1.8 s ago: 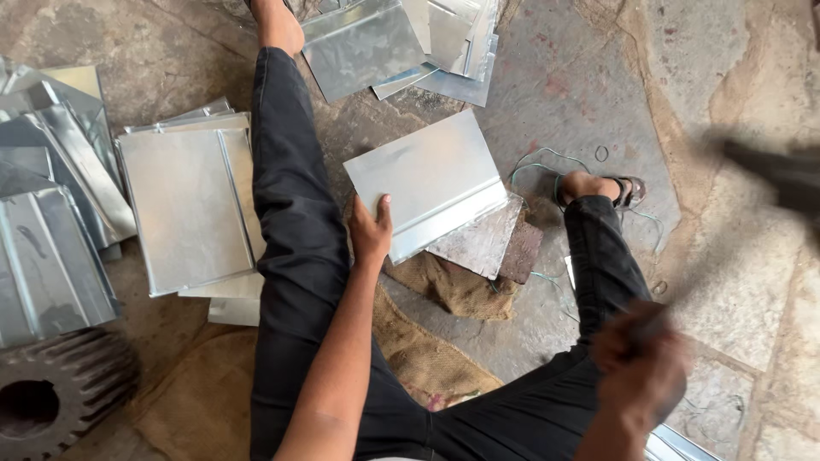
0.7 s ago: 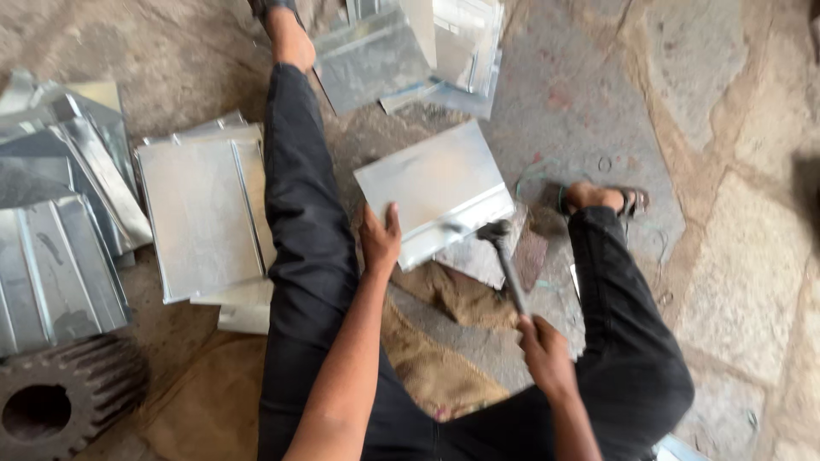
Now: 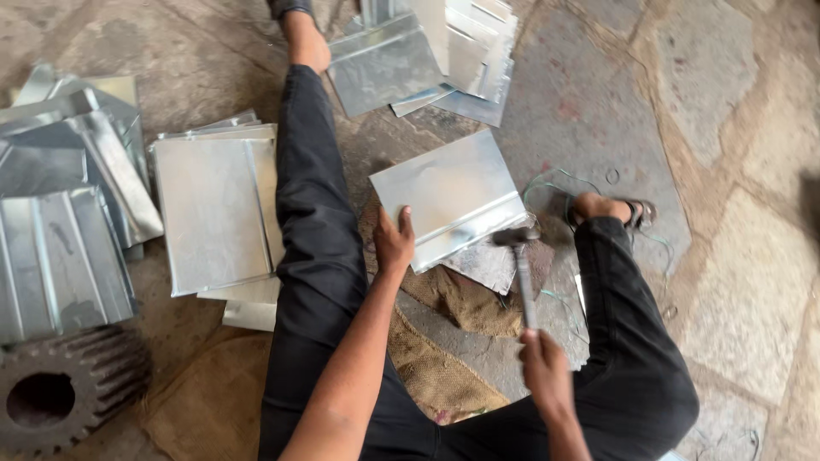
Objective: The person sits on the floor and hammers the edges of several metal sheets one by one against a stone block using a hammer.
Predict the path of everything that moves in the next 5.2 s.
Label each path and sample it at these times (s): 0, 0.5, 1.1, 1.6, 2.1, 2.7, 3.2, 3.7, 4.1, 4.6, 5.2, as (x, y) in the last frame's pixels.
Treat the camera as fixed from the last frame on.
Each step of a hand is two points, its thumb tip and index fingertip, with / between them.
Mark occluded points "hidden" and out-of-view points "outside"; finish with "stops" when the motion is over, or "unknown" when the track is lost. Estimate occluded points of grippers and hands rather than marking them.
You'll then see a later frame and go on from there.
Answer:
ball-peen hammer: (525, 284) (635, 334) (727, 379) (728, 329) (575, 271) (520, 281) (497, 290) (688, 365) (551, 266) (478, 286) (479, 282)
ridged metal sheet: (448, 197) (460, 191) (469, 185) (475, 179) (475, 177) (478, 178) (475, 170) (474, 170) (472, 169) (470, 172) (471, 160)
left hand: (407, 202)/(395, 198) (418, 201)/(394, 199) (429, 194)/(404, 191) (434, 188)/(420, 189) (435, 186)/(415, 183) (433, 179)/(415, 173) (431, 180)/(421, 183) (428, 177)/(419, 181) (427, 178)/(419, 182) (421, 181)/(417, 185) (422, 177)/(410, 176)
right hand: (526, 330)/(514, 340) (559, 320)/(547, 319) (627, 359)/(604, 337) (660, 367)/(633, 345) (568, 330)/(551, 341) (522, 333)/(516, 340) (509, 318)/(499, 321) (603, 372)/(575, 349) (542, 330)/(529, 339) (486, 328)/(481, 343) (477, 323)/(476, 327)

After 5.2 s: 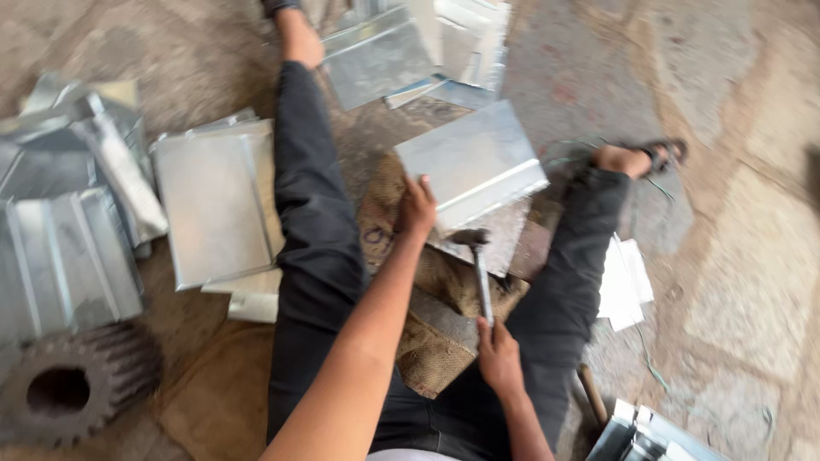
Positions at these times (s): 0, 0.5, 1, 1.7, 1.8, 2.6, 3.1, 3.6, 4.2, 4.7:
ball-peen hammer: (482, 282) (488, 284) (487, 287) (498, 291) (498, 295) (553, 292) (537, 289) (542, 280) (596, 244) (558, 237)
ridged metal sheet: (470, 164) (447, 183) (444, 191) (440, 202) (435, 210) (440, 219) (437, 236) (435, 244) stops
left hand: (423, 182)/(412, 181) (433, 237)/(405, 223) (417, 249)/(369, 238) (443, 221)/(404, 181) (443, 231)/(405, 188) (436, 253)/(414, 205) (431, 267)/(413, 212) (426, 272)/(411, 215) (424, 280)/(411, 220) (420, 288)/(409, 226)
right hand: (480, 322)/(480, 327) (477, 311)/(483, 303) (477, 313)/(487, 297) (487, 319)/(503, 296) (489, 319)/(508, 292) (528, 343)/(554, 313) (527, 334)/(548, 303) (536, 312)/(552, 283) (564, 291)/(589, 264) (537, 278)/(554, 255)

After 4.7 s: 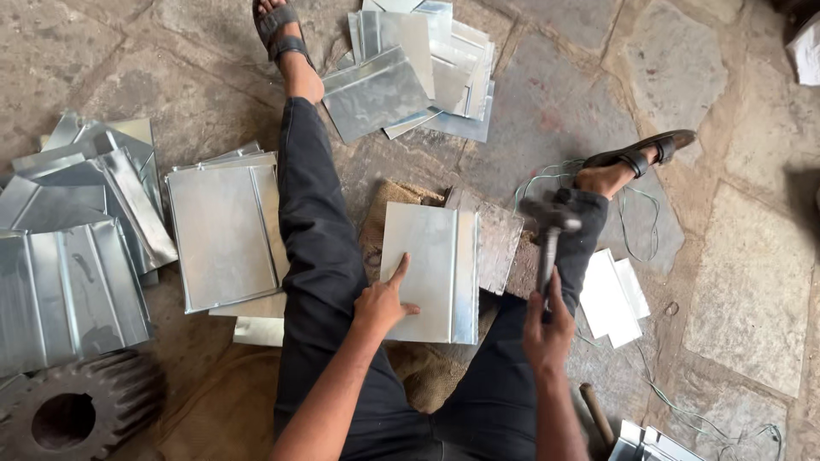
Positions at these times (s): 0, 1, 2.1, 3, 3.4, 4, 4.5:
ball-peen hammer: (547, 259) (496, 280) (503, 316) (530, 317) (521, 314) (501, 307) (475, 305)
ridged metal sheet: (429, 273) (423, 286) (471, 238) (420, 218) (438, 182) (448, 216) (440, 213)
left hand: (419, 316)/(405, 257) (411, 307)/(394, 257) (421, 259)/(442, 250) (405, 247)/(387, 260) (417, 217)/(394, 198) (418, 204)/(389, 175) (464, 240)/(458, 216)
right hand: (530, 300)/(545, 277) (498, 304)/(508, 285) (499, 338)/(496, 329) (512, 336)/(511, 330) (507, 333)/(508, 327) (493, 332)/(496, 323) (471, 327)/(474, 332)

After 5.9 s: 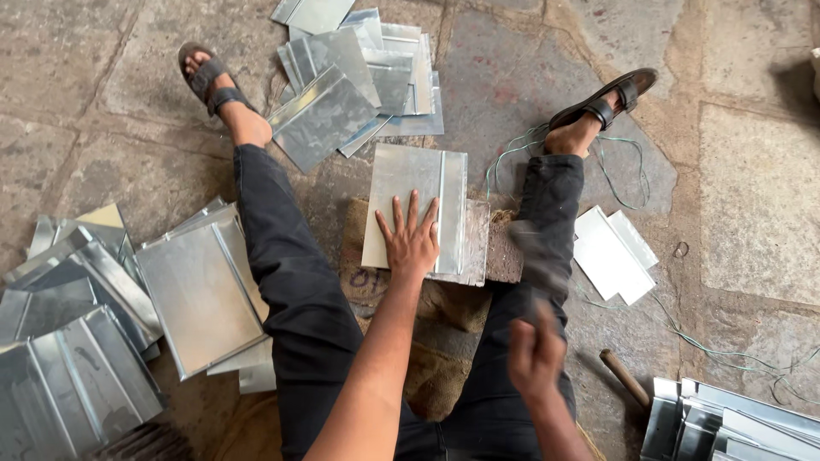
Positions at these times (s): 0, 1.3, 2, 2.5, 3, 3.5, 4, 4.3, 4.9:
ball-peen hammer: (536, 282) (517, 265) (500, 238) (490, 267) (512, 287) (491, 260) (488, 248) (531, 221) (487, 223)
ridged metal sheet: (416, 209) (414, 203) (414, 208) (411, 211) (414, 240) (409, 236) stops
right hand: (518, 320)/(524, 295) (512, 307)/(519, 287) (497, 268)/(504, 251) (492, 287)/(500, 275) (509, 319)/(506, 300) (502, 287)/(500, 293) (491, 265)/(496, 271) (517, 256)/(504, 269) (495, 239)/(492, 248)

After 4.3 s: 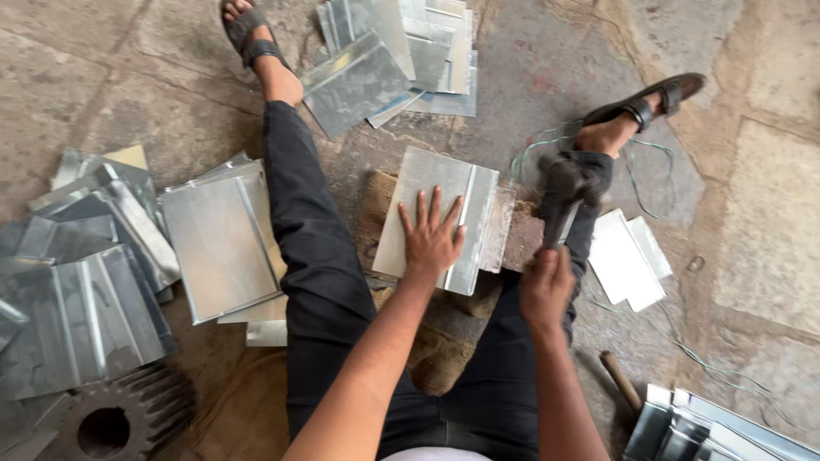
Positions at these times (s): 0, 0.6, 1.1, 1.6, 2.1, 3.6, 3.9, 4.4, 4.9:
ball-peen hammer: (561, 224) (516, 221) (512, 233) (510, 290) (537, 242) (493, 252) (497, 256) (507, 282) (502, 278)
ridged metal sheet: (436, 220) (434, 221) (438, 224) (433, 235) (427, 241) (427, 237) (435, 239) (432, 175) (427, 182)
left hand: (463, 226)/(459, 196) (460, 232)/(460, 200) (463, 238)/(461, 207) (468, 202)/(458, 168) (469, 204)/(460, 173) (452, 212)/(446, 177) (411, 231)/(370, 220) (425, 182)/(386, 188) (426, 215)/(381, 202)
right hand: (542, 258)/(527, 269) (523, 238)/(516, 246) (517, 258)/(514, 266) (509, 313)/(497, 329) (526, 274)/(516, 281) (496, 278)/(497, 285) (499, 283)/(501, 288) (503, 302)/(501, 314) (501, 305)/(494, 320)

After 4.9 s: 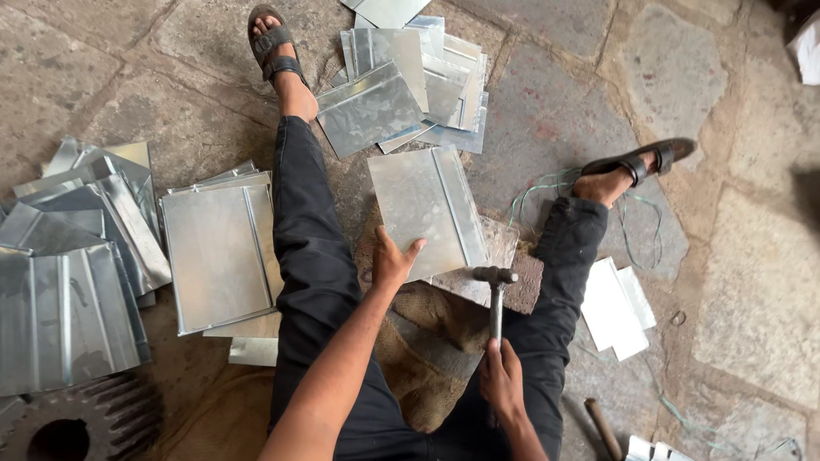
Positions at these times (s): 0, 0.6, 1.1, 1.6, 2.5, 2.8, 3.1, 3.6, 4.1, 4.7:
ball-peen hammer: (496, 315) (533, 299) (686, 401) (605, 280) (695, 359) (495, 286) (705, 366) (545, 264) (493, 301) (538, 292)
left hand: (424, 244)/(380, 227) (427, 240)/(383, 222) (427, 239)/(390, 222) stops
right hand: (493, 342)/(484, 355) (534, 341)/(526, 327) (624, 402)/(584, 359) (579, 341)/(564, 366) (627, 370)/(606, 336) (507, 326)/(508, 341) (651, 391)/(621, 364) (540, 326)/(528, 338) (511, 329)/(507, 340) (531, 334)/(522, 335)

